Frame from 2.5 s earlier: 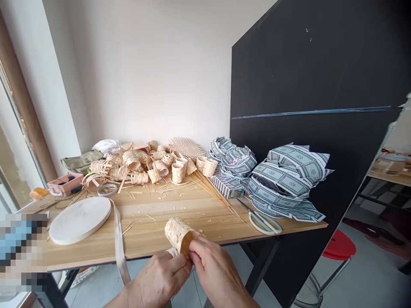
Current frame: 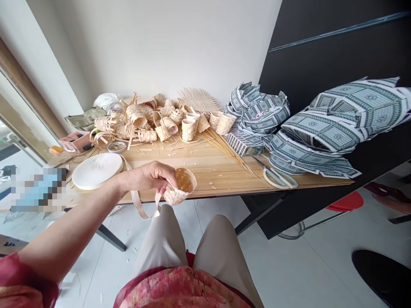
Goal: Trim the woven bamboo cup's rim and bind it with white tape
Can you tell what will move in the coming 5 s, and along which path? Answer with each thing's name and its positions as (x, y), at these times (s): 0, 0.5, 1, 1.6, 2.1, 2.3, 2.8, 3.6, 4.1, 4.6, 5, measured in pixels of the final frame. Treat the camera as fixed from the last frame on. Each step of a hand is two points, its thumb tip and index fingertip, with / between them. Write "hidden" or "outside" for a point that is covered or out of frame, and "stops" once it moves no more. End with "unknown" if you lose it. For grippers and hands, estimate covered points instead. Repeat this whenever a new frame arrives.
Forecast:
woven bamboo cup: (181, 185) (177, 184) (226, 206) (228, 229) (230, 235) (233, 243) (229, 229) (226, 223) (223, 224) (224, 227) (227, 237)
white tape strip: (137, 204) (134, 203) (138, 197) (140, 205) (141, 203) (140, 212) (144, 200) (157, 225) (159, 219) (163, 217) (156, 221)
left hand: (178, 191)/(177, 194) (173, 188)/(173, 189) (225, 214)/(228, 227) (224, 221)/(223, 211) (217, 239)/(202, 229) (224, 229)/(209, 216) (227, 202)/(214, 197) (225, 202)/(218, 201) (223, 201)/(219, 200) (215, 200)/(216, 210) (220, 209)/(218, 218)

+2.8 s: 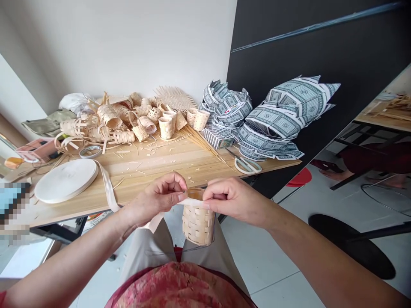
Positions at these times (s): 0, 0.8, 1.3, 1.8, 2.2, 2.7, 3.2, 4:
woven bamboo cup: (198, 219) (195, 214) (193, 215) (194, 218) (198, 226) (194, 225) (186, 219) (185, 219)
white tape strip: (114, 205) (129, 228) (131, 222) (136, 219) (129, 225) (108, 205) (103, 211) (103, 214)
needle with dark thread: (213, 234) (208, 234) (205, 234) (208, 234) (214, 233) (210, 231) (204, 217) (203, 207)
left hand: (193, 194)/(185, 191) (193, 195)/(188, 195) (192, 194)/(189, 194) (185, 194)/(188, 203) (190, 202)/(189, 210) (188, 202)/(187, 204) (196, 205)/(181, 207) (192, 202)/(182, 205)
right hand: (202, 204)/(209, 212) (202, 199)/(208, 209) (203, 199)/(208, 209) (203, 201)/(208, 210) (204, 206)/(207, 213) (199, 203)/(207, 211) (196, 203)/(202, 213) (195, 199)/(200, 212)

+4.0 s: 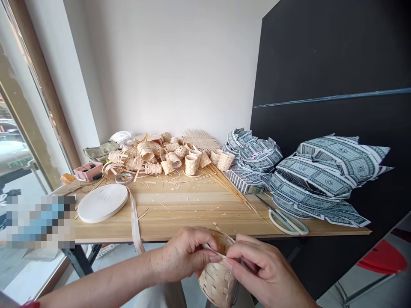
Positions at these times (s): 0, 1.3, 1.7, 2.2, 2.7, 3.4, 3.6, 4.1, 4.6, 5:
woven bamboo cup: (218, 275) (212, 260) (209, 253) (192, 223) (196, 225) (197, 216) (197, 215) (201, 219) (199, 221) (201, 224)
white tape strip: (139, 245) (139, 243) (139, 240) (138, 229) (138, 236) (144, 224) (145, 225) (146, 229) stops
needle with dark thread: (239, 267) (236, 266) (218, 279) (259, 237) (250, 261) (244, 243) (237, 241) (219, 243) (212, 244) (212, 245)
left hand: (228, 256)/(214, 256) (224, 254)/(209, 262) (215, 255)/(206, 263) (190, 226)/(187, 236) (192, 240)/(190, 251) (190, 234)/(192, 241) (186, 238)/(195, 242) (195, 247)/(197, 252) (196, 247)/(198, 253) (196, 248)/(203, 253)
right hand: (228, 253)/(234, 272) (223, 251)/(224, 270) (220, 251)/(221, 269) (278, 244)/(260, 236) (267, 265)/(248, 257) (273, 235)/(249, 241) (264, 235)/(247, 248) (233, 231)/(228, 247) (220, 232)/(217, 245) (217, 233)/(222, 251)

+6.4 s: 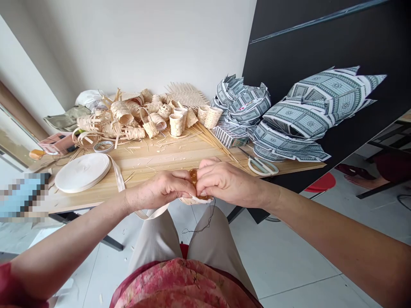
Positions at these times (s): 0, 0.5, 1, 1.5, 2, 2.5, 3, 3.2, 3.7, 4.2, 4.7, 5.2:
woven bamboo cup: (195, 186) (189, 173) (185, 169) (183, 172) (185, 174) (187, 181) (195, 185) (195, 187) (193, 190) (189, 184) (185, 179) (179, 163)
white tape strip: (139, 213) (122, 189) (123, 189) (123, 191) (123, 191) (124, 191) (121, 184) (121, 185) stops
needle with dark thread: (209, 209) (213, 182) (201, 185) (195, 190) (194, 192) (195, 196) (197, 198) (196, 198) (195, 206) (191, 197) (189, 197) (190, 174)
left hand: (193, 194)/(197, 201) (181, 193)/(190, 192) (181, 193)/(190, 190) (180, 194)/(188, 193) (180, 194)/(188, 195) (182, 195)/(197, 199) (190, 196)/(200, 203) (190, 197)/(200, 205) (189, 199)/(197, 209) (185, 196)/(195, 202) (182, 192)/(193, 200) (173, 177)/(181, 176)
right hand: (194, 187)/(199, 199) (217, 173)/(215, 185) (216, 171)/(208, 187) (200, 175)/(209, 193) (198, 177)/(207, 193) (195, 184)/(205, 197) (201, 185)/(203, 200) (200, 185)/(202, 201) (193, 193)/(198, 206) (191, 189)/(200, 198) (184, 184)/(197, 193) (202, 170)/(192, 175)

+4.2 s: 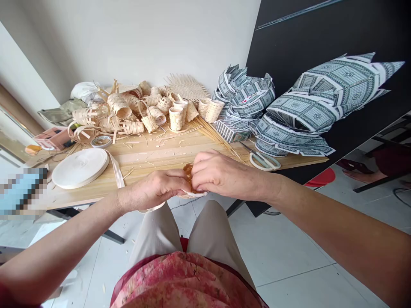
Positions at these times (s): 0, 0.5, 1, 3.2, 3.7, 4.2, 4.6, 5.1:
woven bamboo cup: (189, 180) (186, 175) (179, 158) (172, 135) (172, 136) (186, 146) (184, 152) (186, 152)
white tape strip: (120, 182) (120, 183) (120, 184) (140, 170) (135, 174) (128, 183) (122, 188) (124, 189)
needle with dark thread: (192, 193) (190, 193) (191, 169) hidden hidden (234, 179) (189, 155) (190, 157)
left hand: (186, 192)/(196, 198) (183, 188)/(194, 196) (173, 173)/(181, 171) (174, 145)/(180, 145) (172, 148)/(179, 147) (176, 147)/(174, 149) (177, 154)/(176, 157) (181, 159)/(180, 162)
right hand: (192, 185)/(201, 194) (184, 180)/(198, 189) (204, 165)/(193, 171) unknown

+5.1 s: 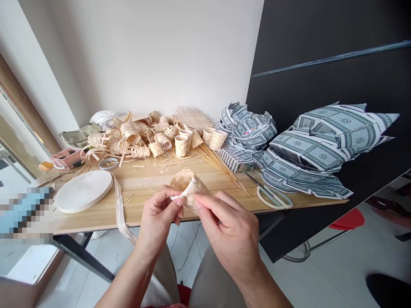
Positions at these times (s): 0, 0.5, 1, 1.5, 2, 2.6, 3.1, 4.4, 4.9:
woven bamboo cup: (189, 189) (189, 189) (184, 186) (183, 187) (186, 191) (188, 195) (196, 207) (175, 214) (176, 212)
white tape strip: (122, 226) (123, 225) (123, 226) (124, 225) (124, 226) (124, 226) (123, 224) (121, 240) (119, 238)
needle with dark thread: (192, 197) (193, 198) (200, 202) (201, 206) (202, 208) (197, 214) (256, 191) hidden hidden
left hand: (183, 197)/(182, 199) (186, 198)/(186, 200) (188, 204)/(194, 204) (184, 205)/(191, 204) (187, 210)/(195, 209) (192, 223)/(198, 220) (195, 222)/(196, 227) (175, 217)/(175, 222) (175, 216)/(176, 220)
right hand: (202, 199)/(191, 200) (206, 199)/(193, 206) (210, 203)/(203, 212) (206, 211)/(204, 216) (207, 210)/(204, 220) (204, 207)/(202, 217) (257, 182)/(258, 186) unknown

